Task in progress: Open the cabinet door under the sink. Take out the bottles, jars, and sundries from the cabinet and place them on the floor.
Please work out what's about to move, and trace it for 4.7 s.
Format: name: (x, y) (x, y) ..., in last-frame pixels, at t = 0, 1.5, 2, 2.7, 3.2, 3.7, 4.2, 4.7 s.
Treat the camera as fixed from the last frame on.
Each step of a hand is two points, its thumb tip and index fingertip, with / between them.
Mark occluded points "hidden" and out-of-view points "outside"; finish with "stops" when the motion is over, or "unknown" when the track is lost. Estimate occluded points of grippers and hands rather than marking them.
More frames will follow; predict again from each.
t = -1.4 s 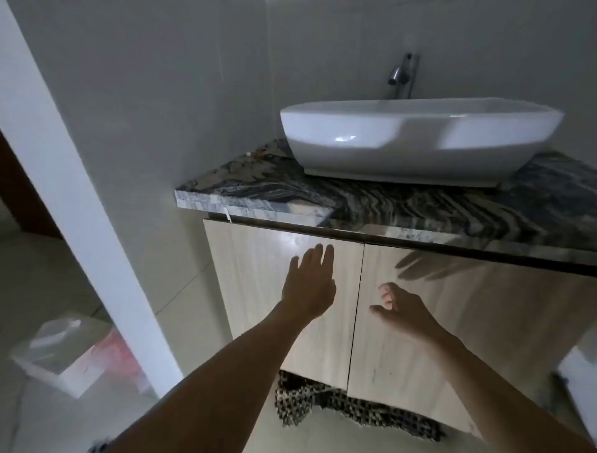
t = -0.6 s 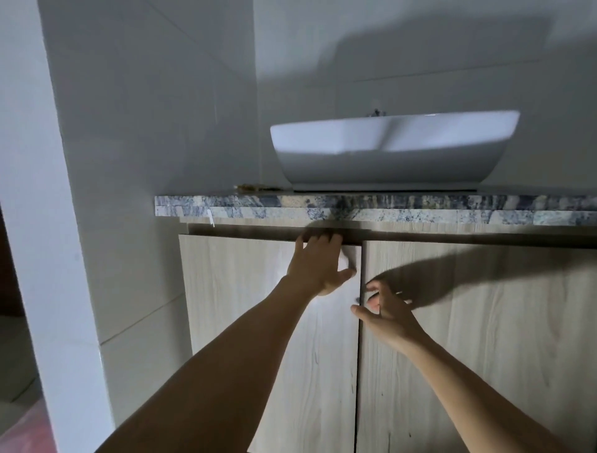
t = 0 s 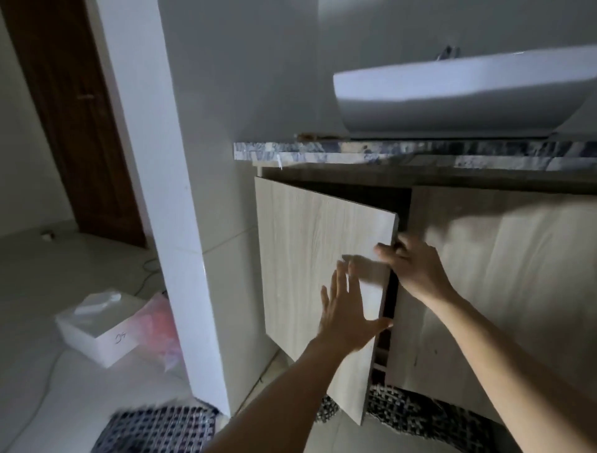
left wooden cabinet door: (317, 285) (226, 308) (248, 266) (248, 266) (248, 266) (248, 266) hidden hidden
right wooden cabinet door: (499, 299) (499, 299) (499, 299) (489, 300) (497, 341) outside outside outside
left hand: (392, 316)/(349, 257) (237, 350)/(217, 309) (370, 270)/(365, 254) (428, 238)/(429, 242) (473, 328)/(446, 310) outside outside outside
right hand: (374, 244)/(382, 251) (159, 255)/(164, 212) (359, 238)/(362, 204) (441, 226)/(465, 189) (443, 232)/(489, 188) outside outside outside

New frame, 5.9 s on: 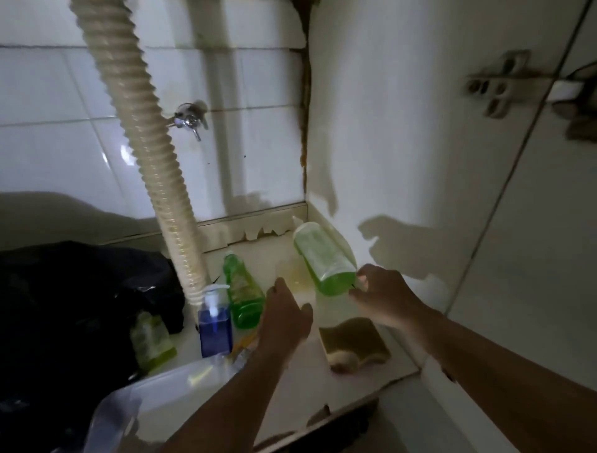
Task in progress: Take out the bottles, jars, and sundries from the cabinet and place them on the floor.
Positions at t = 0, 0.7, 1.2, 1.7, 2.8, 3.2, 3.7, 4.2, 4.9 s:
large green pump bottle: (325, 259) (319, 256) (322, 262) (328, 265) hidden outside outside outside hidden
green dish soap bottle: (243, 291) (243, 291) (243, 291) (243, 291) (243, 291) (243, 291) (243, 291) (243, 291) (235, 273)
left hand: (307, 302)/(289, 282) (312, 278)/(269, 261) (311, 275)/(266, 265) (310, 248)/(307, 246) unknown
right hand: (350, 288)/(354, 276) (304, 263)/(326, 264) (310, 266)/(343, 258) (319, 253)/(337, 268) unknown

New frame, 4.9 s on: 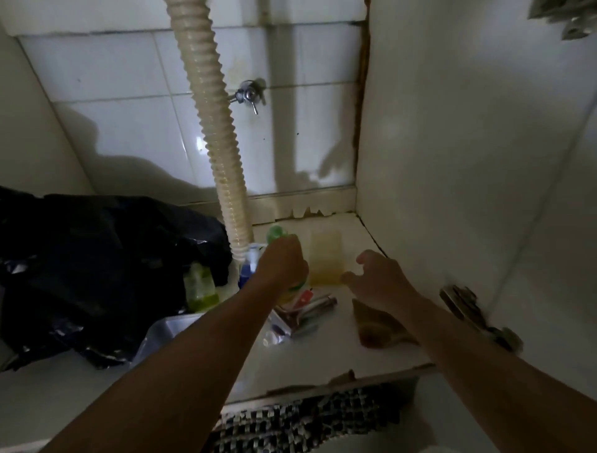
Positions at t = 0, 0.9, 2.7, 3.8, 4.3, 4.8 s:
green dish soap bottle: (278, 241) (285, 247) outside outside outside outside
pale yellow square bottle: (326, 259) (333, 261) (340, 399) outside outside outside
left hand: (297, 256)/(294, 250) (301, 263)/(287, 247) outside/(290, 442) outside outside (195, 287)/(187, 280)
right hand: (340, 270)/(353, 259) (321, 263)/(332, 252) (339, 423)/(341, 383) outside unknown

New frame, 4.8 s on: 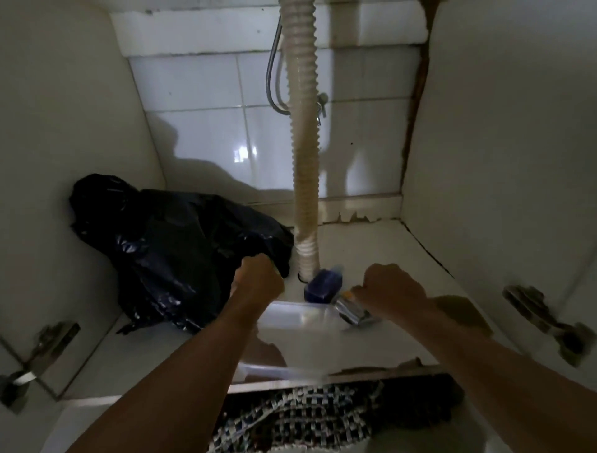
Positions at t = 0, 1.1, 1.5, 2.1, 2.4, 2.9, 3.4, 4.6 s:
small blue pump bottle: (323, 286) (369, 273) (353, 286) outside outside outside outside outside
small yellow pump bottle: hidden (270, 253) (274, 318) outside outside outside outside hidden
clear plastic container: (294, 338) (294, 338) (294, 338) (294, 338) (294, 338) (294, 338) (294, 338) (280, 338)
worn sponge: (462, 313) (462, 313) (462, 313) (462, 313) (462, 313) (462, 313) (462, 313) (451, 319)
left hand: (273, 274)/(263, 269) (276, 261)/(249, 238) (289, 337)/(265, 302) outside outside outside outside (329, 367)/(321, 336)
right hand: (357, 285)/(367, 289) (366, 262)/(374, 272) (343, 284)/(348, 282) outside outside outside outside (464, 337)/(453, 312)

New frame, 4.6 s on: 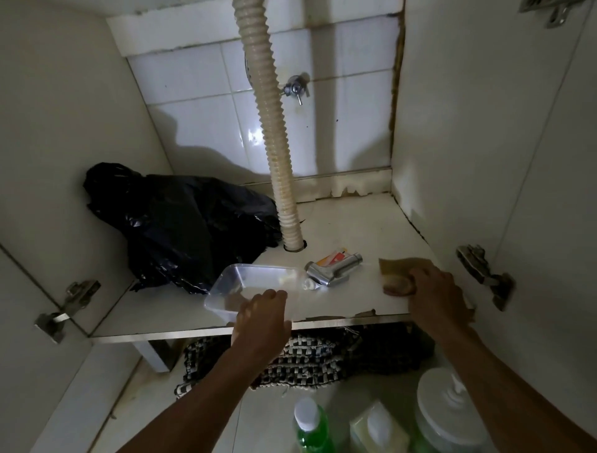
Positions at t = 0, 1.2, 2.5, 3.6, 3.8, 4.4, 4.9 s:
clear plastic container: (252, 291) outside outside stops
worn sponge: (406, 276) (388, 350) outside stops
chrome sprayer head: (332, 270) (332, 270) (332, 270) (347, 276) (359, 270) (349, 302) (211, 351)
toothpaste tube and orange toothbrush: (329, 261) (329, 261) (329, 261) (320, 264) (321, 266) (309, 268) (175, 375)
left hand: (291, 314)/(287, 290) outside (278, 310)/(282, 318) (313, 275)/(313, 270) (307, 275)/(308, 269) (290, 281)/(289, 276) (184, 404)/(174, 394)
right hand: (417, 292)/(411, 271) (384, 330)/(384, 329) (352, 343)/(355, 350) (359, 281)/(366, 279) (363, 282)/(378, 293) (339, 299)/(346, 316) (194, 357)/(207, 367)

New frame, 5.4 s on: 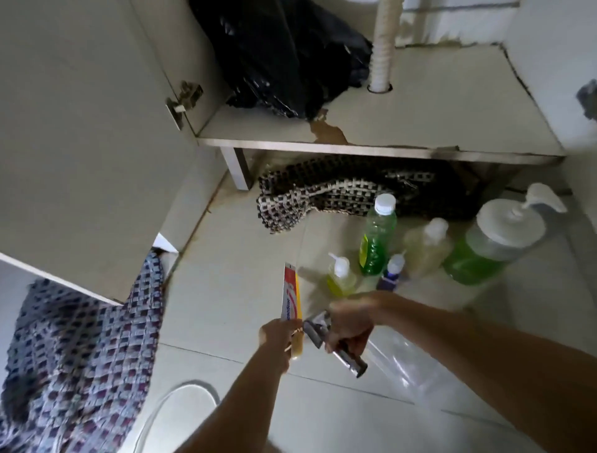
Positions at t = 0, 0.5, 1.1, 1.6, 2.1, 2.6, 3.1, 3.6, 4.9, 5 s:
chrome sprayer head: (333, 343) (360, 333) (395, 347) (392, 306) hidden hidden hidden hidden hidden hidden
toothpaste tube and orange toothbrush: (292, 306) (324, 318) (343, 324) (343, 285) stops
black plastic bag: (280, 51) (280, 51) (280, 51) (280, 51) (280, 51) (279, 38) (279, 29) (282, 15) (318, 86) (293, 99)
left hand: (304, 328)/(299, 326) (335, 344)/(332, 336) (357, 335)/(346, 340) (323, 246)/(312, 256) (273, 46)/(265, 54) (255, 15)/(240, 53) (255, 18)/(227, 32) (287, 25)/(283, 34) (251, 117)/(262, 118) (226, 133)/(233, 129)
right hand: (328, 347)/(335, 343) (362, 335)/(365, 330) (381, 327)/(390, 336) (382, 245)/(401, 245) (344, 86)/(350, 87) (270, 78)/(306, 65) (267, 78)/(291, 68) outside (297, 137)/(277, 123) (272, 147)/(253, 139)

